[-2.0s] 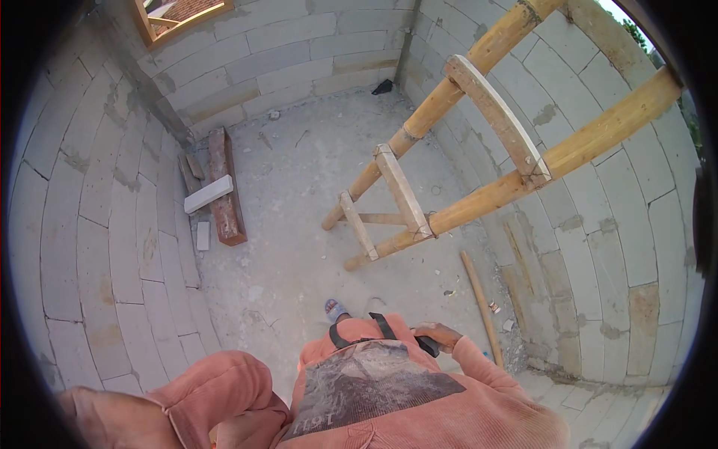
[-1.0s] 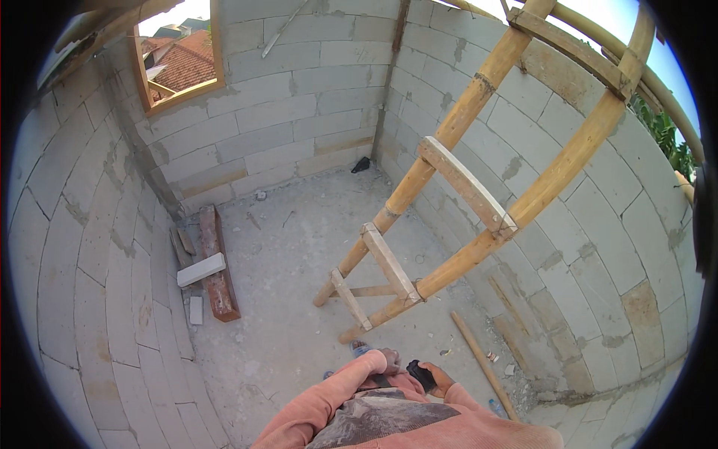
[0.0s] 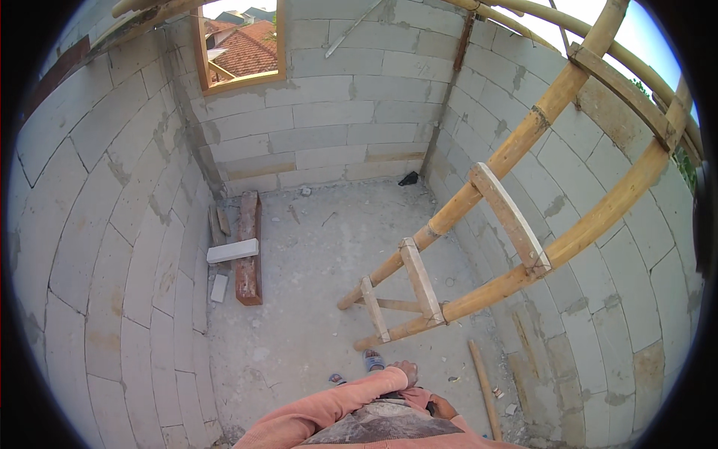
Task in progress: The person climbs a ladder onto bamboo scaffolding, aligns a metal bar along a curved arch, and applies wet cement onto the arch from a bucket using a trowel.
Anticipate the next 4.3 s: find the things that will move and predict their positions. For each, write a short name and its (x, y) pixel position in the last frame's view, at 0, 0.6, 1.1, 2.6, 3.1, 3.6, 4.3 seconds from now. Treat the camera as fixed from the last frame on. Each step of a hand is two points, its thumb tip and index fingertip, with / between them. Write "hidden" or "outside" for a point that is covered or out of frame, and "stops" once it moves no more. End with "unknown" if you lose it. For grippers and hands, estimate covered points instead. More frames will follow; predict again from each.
left hand: (413, 379)/(413, 373) (416, 378)/(411, 372) (417, 379)/(411, 374) (335, 287)/(327, 282) (292, 25)/(280, 23) unknown
right hand: (416, 388)/(406, 384) (425, 396)/(416, 384) (401, 380)/(399, 377) unknown

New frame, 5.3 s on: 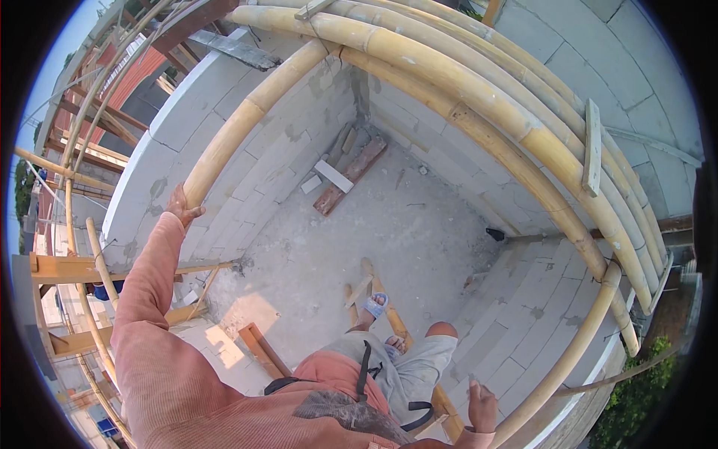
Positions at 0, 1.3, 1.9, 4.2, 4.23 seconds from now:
left hand: (215, 204)/(198, 172) (200, 189)/(205, 179) (340, 21)/(323, 15) outside outside
right hand: (472, 396)/(484, 385) (528, 175)/(554, 126) (525, 191)/(555, 136) unknown

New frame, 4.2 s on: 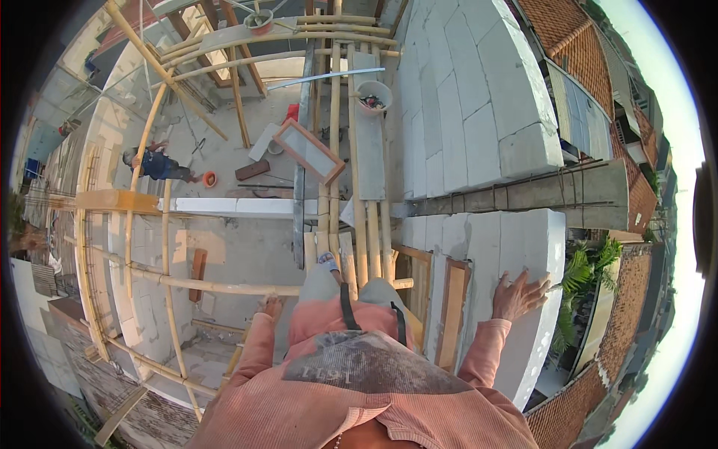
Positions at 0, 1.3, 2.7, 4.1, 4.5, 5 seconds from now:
left hand: (274, 295)/(273, 295) (315, 179)/(309, 182) (319, 139)/(316, 144) (322, 109)/(321, 116) (319, 38)/(313, 45) (326, 35)/(324, 45)
right hand: (508, 275)/(529, 267) (498, 41)/(513, 27) (492, 25)/(509, 17) outside outside outside/(398, 3)

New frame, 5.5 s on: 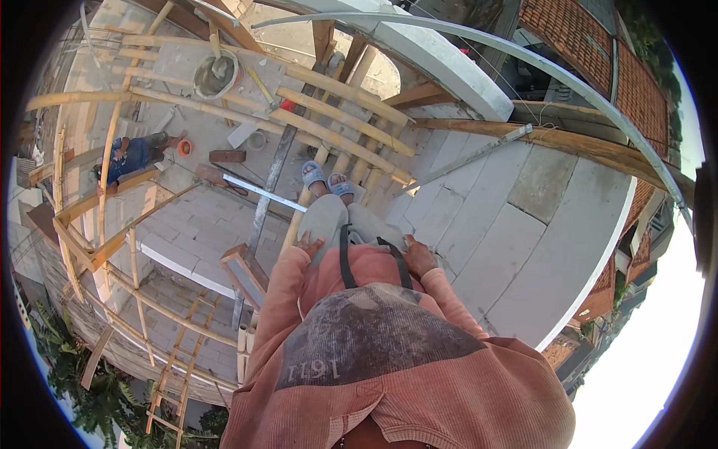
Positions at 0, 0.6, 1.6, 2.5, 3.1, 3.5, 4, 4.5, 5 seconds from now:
long silver metal bar: (267, 194) (267, 194) (266, 203) (163, 197) (291, 101) (268, 81) (265, 105) (252, 102) (240, 97)
left hand: (324, 237)/(306, 232) (319, 226)/(300, 224) (290, 207)/(279, 220) (196, 197)/(188, 206) (232, 64)/(217, 66) (240, 159)/(235, 155) (323, 295)/(325, 302) (294, 276)/(295, 280) (288, 255)/(288, 260)
right hand: (394, 248)/(407, 238) (368, 245)/(367, 232) (327, 144)/(321, 139) (293, 156)/(287, 149) (276, 108)/(273, 99) (272, 107)/(269, 101) (272, 126)/(266, 123) (275, 127)/(275, 123) (276, 127)/(277, 120)

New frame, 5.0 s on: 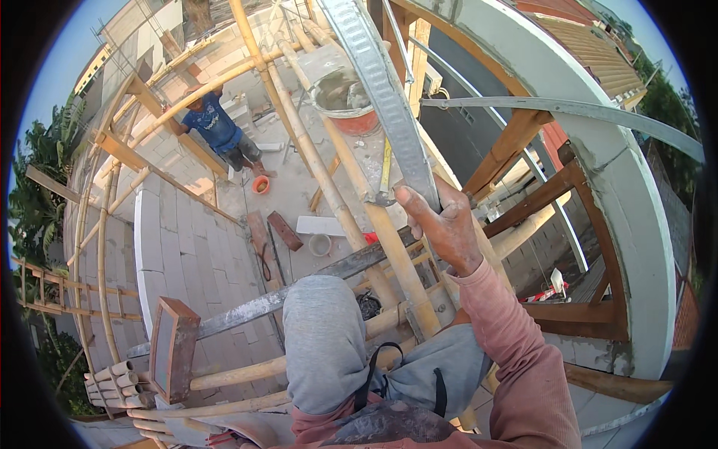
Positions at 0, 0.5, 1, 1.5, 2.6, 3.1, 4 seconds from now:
long silver metal bar: (379, 90) (360, 80) (357, 91) (327, 101) (490, 39) (673, 188) (642, 323)
steel nail: hidden hidden hidden hidden (568, 151) (678, 336) (602, 339)
left hand: (235, 383)/(232, 385) (247, 363)/(243, 363) (248, 354)/(244, 353) (234, 345)/(230, 344) (571, 156)/(585, 127) (672, 335)/(675, 321) (602, 340)/(600, 334)
right hand: (400, 192)/(402, 194) (405, 195)/(405, 193) (403, 203)/(401, 193) (396, 209)/(393, 196) (512, 202)/(499, 195) (569, 276)/(582, 270) (585, 323)/(582, 332)

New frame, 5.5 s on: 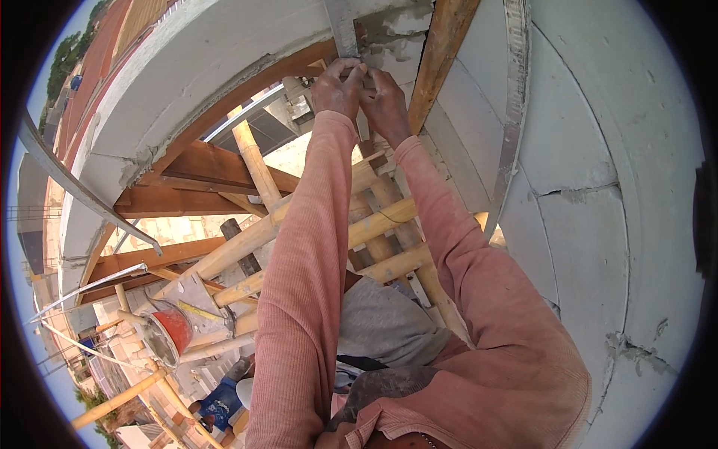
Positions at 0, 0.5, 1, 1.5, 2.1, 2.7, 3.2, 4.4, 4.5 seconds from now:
long silver metal bar: (341, 28) (336, 31) (319, 16) (329, 25) (324, 26) (307, 16) (302, 5) outside outside
steel nail: hidden (399, 89) (394, 109) (397, 123) (379, 116) (363, 110) stops
left hand: (364, 66)/(357, 65) (361, 62)/(339, 69) (356, 61)/(328, 67) (360, 59)/(329, 65) (357, 61)/(332, 64) (355, 61)/(328, 66) (345, 63)/(330, 66) stops
right hand: (356, 85)/(368, 69) (384, 97)/(384, 97) (388, 116)/(377, 115) (401, 122)/(398, 122) (355, 121)/(373, 104) (351, 111)/(364, 104) stops

